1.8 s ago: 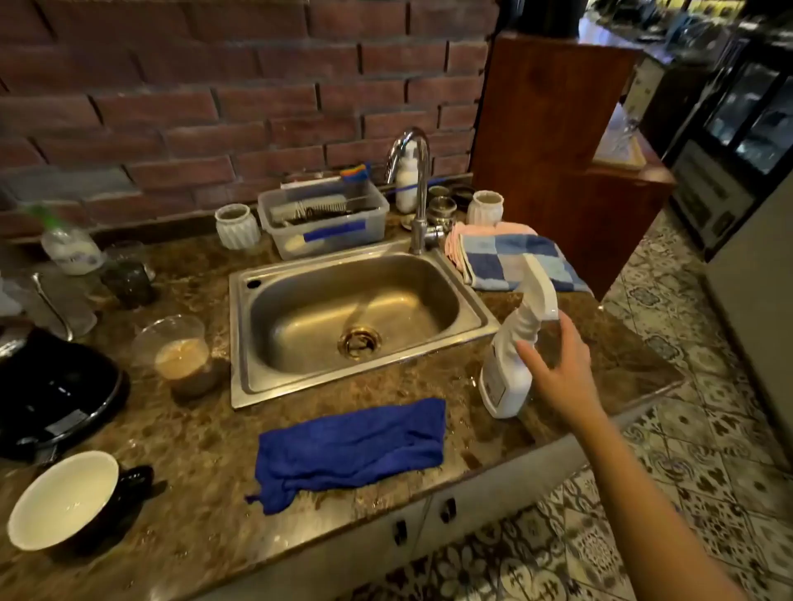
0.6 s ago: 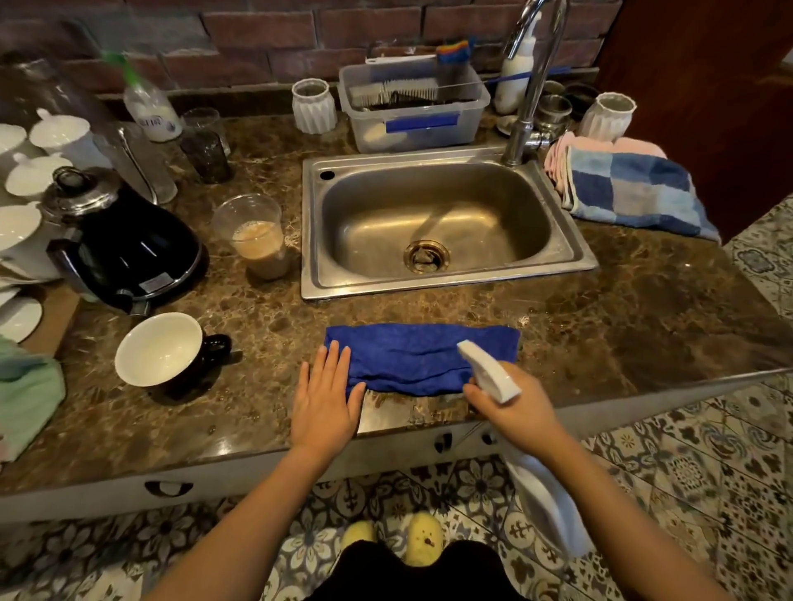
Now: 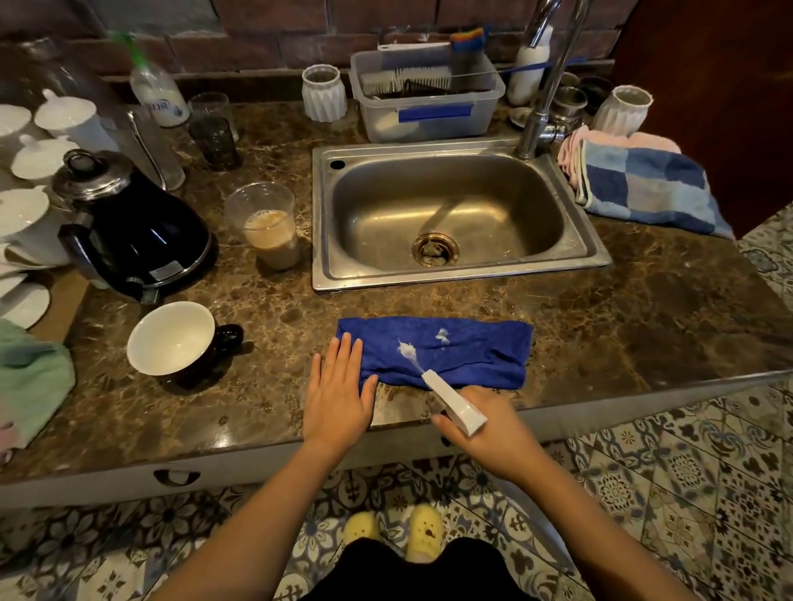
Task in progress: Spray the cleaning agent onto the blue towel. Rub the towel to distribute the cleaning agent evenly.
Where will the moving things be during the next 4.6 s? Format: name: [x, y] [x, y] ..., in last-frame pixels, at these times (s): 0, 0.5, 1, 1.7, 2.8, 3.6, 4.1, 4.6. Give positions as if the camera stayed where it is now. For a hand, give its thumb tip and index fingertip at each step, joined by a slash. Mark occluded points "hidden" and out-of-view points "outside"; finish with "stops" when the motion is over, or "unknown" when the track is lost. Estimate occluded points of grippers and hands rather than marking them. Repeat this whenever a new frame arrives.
white spray bottle: [513, 488] [539, 512] [565, 522] [563, 517] [647, 297] [661, 296] stops
blue towel: [435, 351] [435, 351] [435, 351] [435, 351] [455, 353] [439, 351] [458, 351] [450, 340]
left hand: [374, 375]/[354, 337] [373, 375]/[355, 337] [373, 376]/[354, 338] [374, 375]/[355, 338] [393, 340]/[382, 311] [408, 295]/[408, 292] [436, 268]/[464, 290] [441, 252]/[459, 276]
right hand: [430, 414]/[452, 417] [467, 424]/[483, 430] [511, 413]/[524, 424] [506, 411]/[514, 414] [642, 261]/[674, 243] [462, 333]/[466, 360] [457, 254]/[450, 302] [451, 252]/[433, 302]

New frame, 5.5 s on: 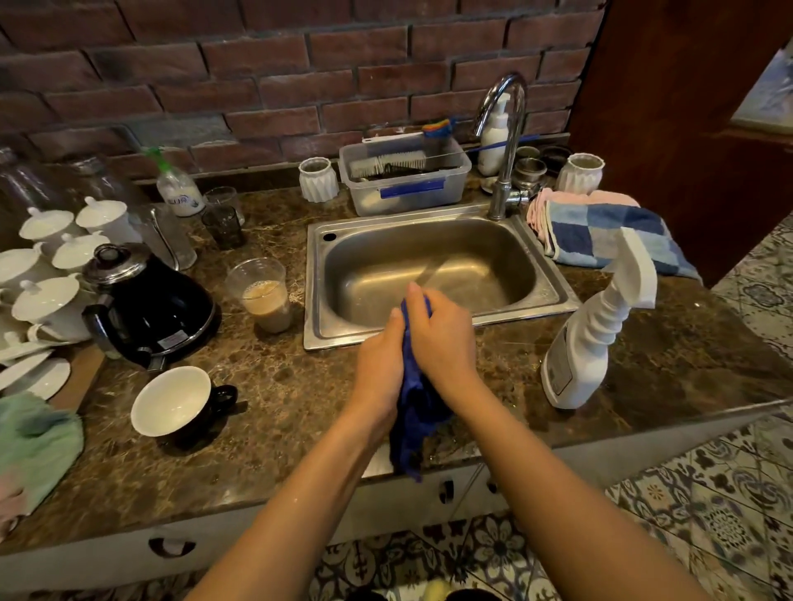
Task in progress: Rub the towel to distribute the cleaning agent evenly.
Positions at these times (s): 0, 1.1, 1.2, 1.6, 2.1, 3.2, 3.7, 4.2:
blue towel: [414, 390] [380, 382] [399, 382] [402, 331] [384, 329] [381, 346] [395, 359] [405, 357]
left hand: [403, 310]/[431, 331] [383, 285]/[395, 318] [397, 290]/[419, 317] [346, 278]/[375, 285] [369, 302]/[373, 285] [383, 312]/[370, 304] [382, 296]/[408, 318] [392, 285]/[416, 308]
right hand: [408, 281]/[409, 322] [384, 304]/[377, 345] [407, 272]/[400, 315] [451, 267]/[441, 295] [404, 324]/[398, 312] [420, 326]/[428, 353] [405, 278]/[397, 315] [424, 262]/[409, 303]

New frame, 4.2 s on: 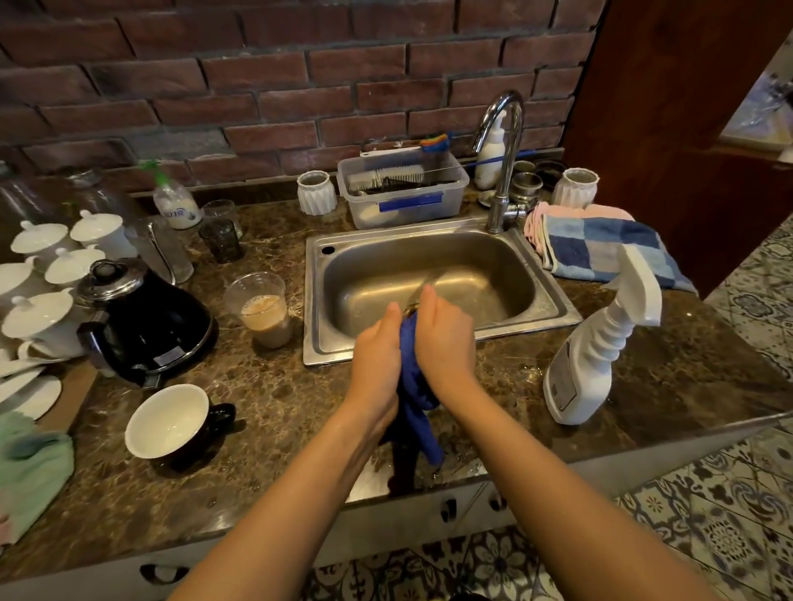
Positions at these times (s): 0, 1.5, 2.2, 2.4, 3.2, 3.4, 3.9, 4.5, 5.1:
blue towel: [413, 378] [413, 340] [413, 370] [394, 377] [408, 339] [389, 346] [397, 344] [424, 363] [424, 316]
left hand: [397, 302]/[422, 326] [404, 333]/[398, 286] [397, 284]/[424, 304] [390, 282]/[409, 311] [373, 277]/[391, 281] [356, 277]/[373, 270] [381, 292]/[391, 317] [421, 285]/[440, 311] [429, 250]/[448, 272]
right hand: [429, 280]/[414, 320] [436, 296]/[422, 297] [411, 266]/[405, 312] [400, 289]/[397, 335] [429, 274]/[435, 238] [418, 358]/[399, 310] [434, 326]/[419, 320] [429, 268]/[427, 313] [444, 237]/[435, 275]

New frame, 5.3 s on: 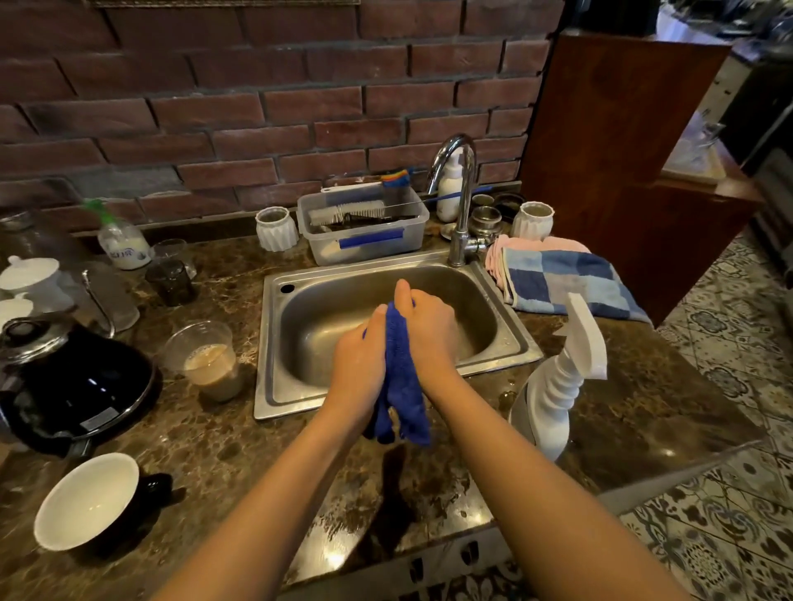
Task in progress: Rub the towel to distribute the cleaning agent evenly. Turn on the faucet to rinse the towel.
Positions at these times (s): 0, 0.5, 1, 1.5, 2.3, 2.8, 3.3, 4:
blue towel: [400, 372] [365, 310] [365, 306] [380, 287] [416, 285] [420, 284] [423, 294] [422, 306]
left hand: [384, 302]/[406, 321] [374, 274]/[384, 272] [377, 250]/[389, 270] [388, 240]/[392, 250] [420, 258]/[421, 258] [419, 253]/[422, 262] [424, 264]/[428, 273] [424, 282]/[422, 289]
right hand: [399, 277]/[394, 322] [370, 295]/[367, 277] [361, 252]/[375, 276] [386, 235]/[384, 264] [486, 220]/[489, 237] [485, 222]/[484, 242] [483, 221]/[484, 244] [487, 228]/[484, 246]

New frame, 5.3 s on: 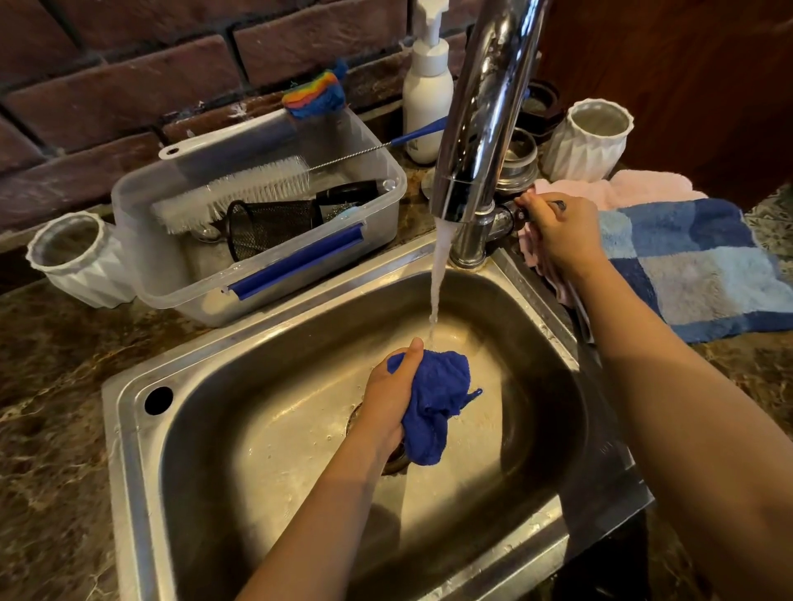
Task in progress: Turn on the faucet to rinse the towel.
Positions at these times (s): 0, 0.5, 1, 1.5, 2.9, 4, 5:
blue towel: [434, 399] [430, 403] [413, 416] [410, 416] [405, 396] [414, 411] [407, 398]
left hand: [420, 339]/[430, 354] [407, 346]/[425, 367] [386, 343]/[406, 358] [400, 351]/[412, 375] [393, 354]/[407, 379] [401, 346]/[421, 369] [390, 345]/[395, 352]
right hand: [531, 191]/[528, 223] [532, 188]/[534, 206] [409, 366]/[411, 381] [412, 365]/[413, 388] [425, 373]/[419, 353] [422, 338]/[405, 371] [415, 372]/[419, 350]

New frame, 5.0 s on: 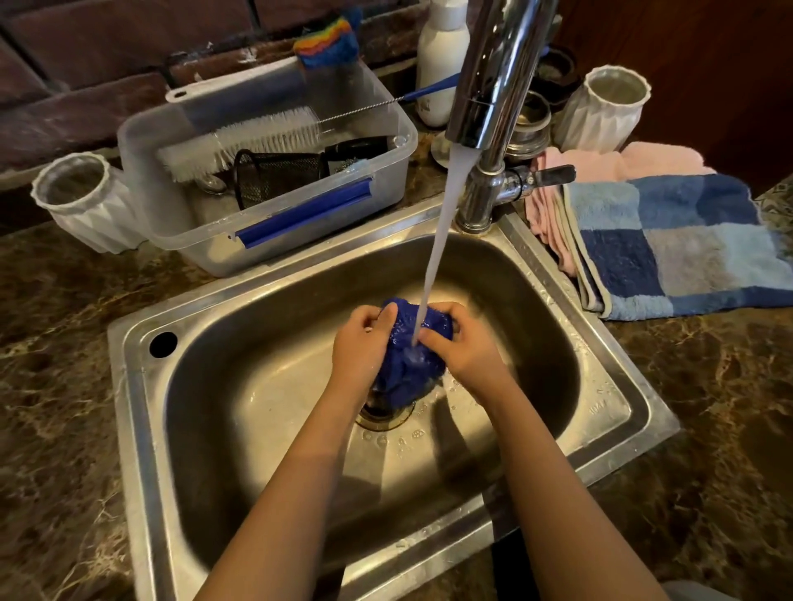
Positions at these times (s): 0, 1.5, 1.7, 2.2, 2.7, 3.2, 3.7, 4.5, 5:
blue towel: [406, 353] [424, 376] [418, 364] [389, 347] [408, 344] [409, 343] [398, 343] [395, 340] [411, 352]
left hand: [393, 301]/[397, 310] [413, 304]/[428, 324] [415, 307]/[420, 317] [386, 305]/[412, 318] [392, 315]/[399, 313] [395, 309]/[413, 323] [372, 324]/[382, 319] [389, 302]/[394, 318] [396, 317]/[409, 326]
right hand: [416, 328]/[421, 308] [421, 287]/[414, 324] [429, 285]/[405, 330] [371, 321]/[379, 313] [426, 297]/[418, 304] [420, 291]/[414, 324] [397, 341]/[397, 319] [384, 334]/[392, 327] [424, 296]/[411, 326]

